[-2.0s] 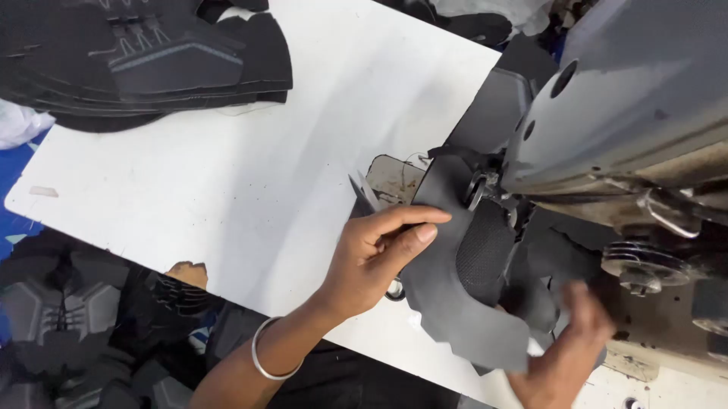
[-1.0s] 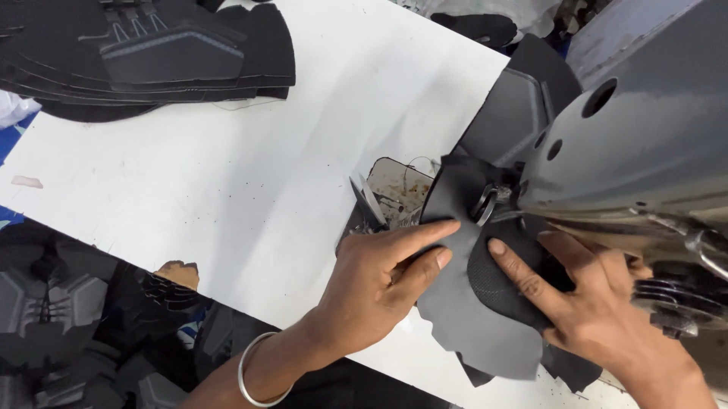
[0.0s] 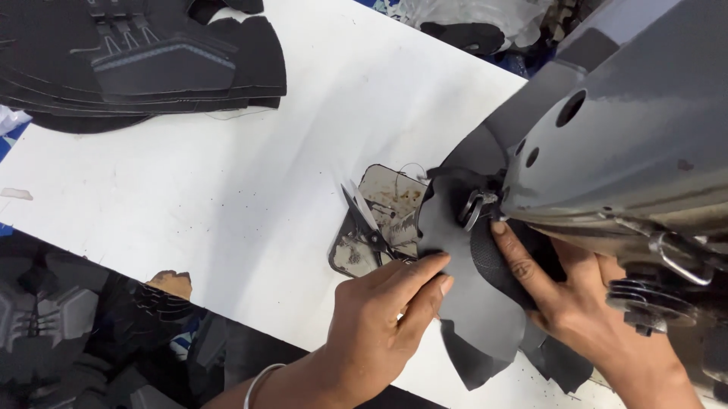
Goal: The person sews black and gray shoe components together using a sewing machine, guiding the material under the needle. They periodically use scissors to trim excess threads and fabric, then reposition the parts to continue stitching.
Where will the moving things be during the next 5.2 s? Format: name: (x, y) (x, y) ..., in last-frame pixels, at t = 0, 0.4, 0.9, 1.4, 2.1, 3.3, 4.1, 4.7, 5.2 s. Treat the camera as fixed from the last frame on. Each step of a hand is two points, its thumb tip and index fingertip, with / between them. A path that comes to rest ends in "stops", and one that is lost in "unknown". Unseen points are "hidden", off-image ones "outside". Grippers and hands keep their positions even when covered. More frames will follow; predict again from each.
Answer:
black and gray shoe upper with toe overlay: (500, 250) (502, 251) (497, 252) (496, 254) (504, 259) (521, 265) (531, 290) (503, 291) (512, 297)
left hand: (446, 285)/(444, 258) (445, 275)/(443, 247) (437, 256)/(440, 233) (426, 269)/(440, 244) (431, 275)/(438, 259) (429, 274)/(439, 254) (410, 261)/(426, 246) (392, 256)/(405, 220) (410, 270)/(406, 227)
right hand: (545, 305)/(501, 235) (535, 291)/(504, 236) (515, 304)/(499, 246) (499, 328)/(496, 248) (490, 338)/(496, 249) (436, 324)/(497, 243) (383, 304)/(492, 249) (466, 328)/(495, 293) (462, 328)/(484, 291)

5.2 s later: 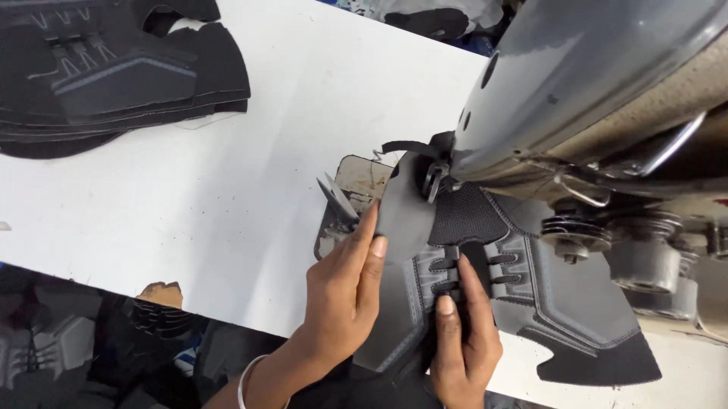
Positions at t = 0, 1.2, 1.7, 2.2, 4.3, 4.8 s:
black and gray shoe upper with toe overlay: (483, 261) (477, 227) (485, 189) (490, 127) (507, 129) (507, 129)
black and gray shoe upper: (97, 51) (97, 51) (97, 51) (97, 51) (145, 16) (266, 141)
curved gray toe overlay: hidden hidden hidden (484, 287) hidden (547, 309)
left hand: (381, 245)/(373, 205) (409, 203)/(410, 176) (399, 201)/(407, 165) (393, 133)/(337, 74) (64, 28)/(15, 15) unknown
right hand: (443, 299)/(461, 261) (486, 238)/(497, 200) (484, 246)/(508, 198) (518, 195)/(539, 161) unknown

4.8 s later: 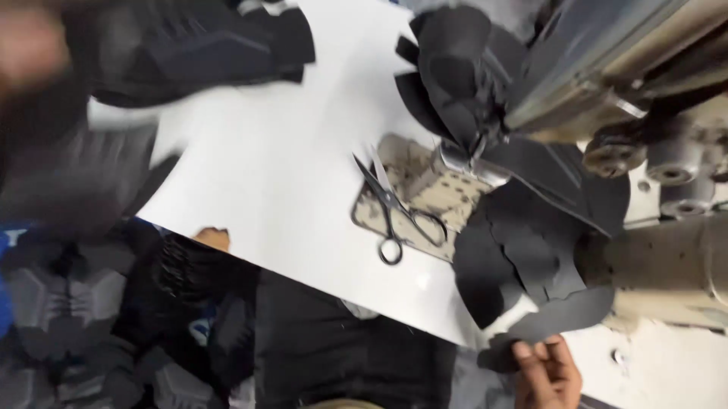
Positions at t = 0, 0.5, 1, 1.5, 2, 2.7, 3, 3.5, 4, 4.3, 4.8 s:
black and gray shoe upper: (311, 138) (453, 301) (452, 281) (447, 277) (448, 291) (473, 348) (476, 349) (466, 350) (461, 353) (467, 363) (465, 380)
curved gray toe overlay: (552, 318) (483, 300) (410, 280) (400, 274) (398, 275) (408, 313) (415, 314) (409, 321) (400, 320) (408, 331) (412, 357)
right hand: (523, 350)/(541, 340) (612, 394)/(609, 395) (408, 283)/(413, 283) (397, 279)/(400, 283) (394, 286)/(394, 290) (490, 320)/(488, 304) (492, 313)/(491, 304) (484, 317)/(482, 308) (503, 331)/(483, 315) (498, 336)/(486, 317) (492, 367)/(488, 338)

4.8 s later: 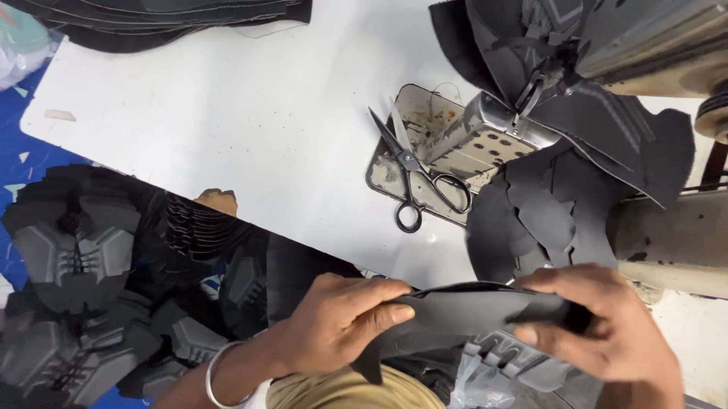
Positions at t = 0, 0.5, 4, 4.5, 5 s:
black and gray shoe upper: (500, 352) (458, 293) hidden hidden hidden
curved gray toe overlay: (432, 318) (250, 264) (255, 160) stops
left hand: (406, 315)/(407, 293) (341, 379)/(357, 372) (389, 19)/outside outside (254, 10)/outside
right hand: (526, 333)/(523, 302) (540, 350)/(540, 339) unknown

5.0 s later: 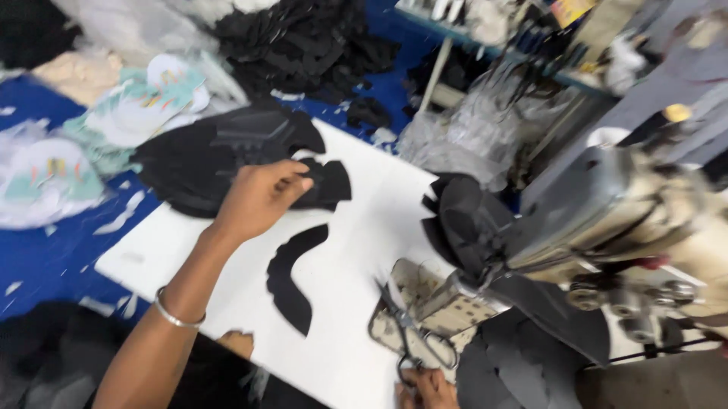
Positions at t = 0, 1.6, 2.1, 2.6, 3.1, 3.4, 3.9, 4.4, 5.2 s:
curved gray toe overlay: (282, 278) hidden outside outside (340, 340) (327, 323) (321, 310) (357, 354) outside
black and gray shoe upper: (239, 153) (252, 150) (315, 248) (412, 400) (417, 376) (399, 364) (393, 361) outside outside
left hand: (310, 184)/(307, 171) (211, 133)/(185, 120) unknown

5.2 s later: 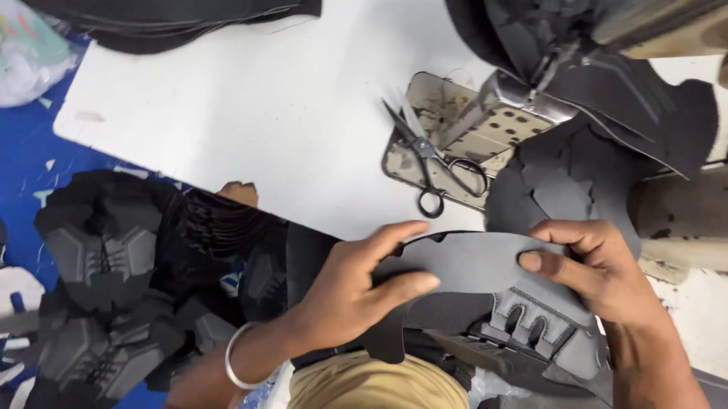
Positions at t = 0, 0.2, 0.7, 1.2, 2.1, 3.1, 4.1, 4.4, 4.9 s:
curved gray toe overlay: (444, 264) (443, 260) (441, 263) (450, 292) (456, 229) (427, 114) (468, 126) (489, 144) (506, 168)
black and gray shoe upper: (512, 318) (511, 318) (512, 314) (523, 325) (521, 260) (521, 145) (565, 101) (566, 92) (561, 96)
left hand: (426, 270)/(425, 232) (437, 270)/(438, 244) (431, 266)/(440, 267) (428, 298)/(424, 274) (445, 232)/(478, 206) (473, 78)/(499, 62) (491, 84)/(499, 47) (500, 89)/(506, 61) (508, 104)/(507, 64)
right hand: (525, 263)/(525, 266) (524, 265)/(521, 265) (550, 288)/(526, 263) (548, 292)/(532, 262) (521, 225)/(516, 213) (584, 84)/(585, 77) (540, 202)/(519, 110) (566, 182)/(532, 118) (604, 176)/(630, 120)

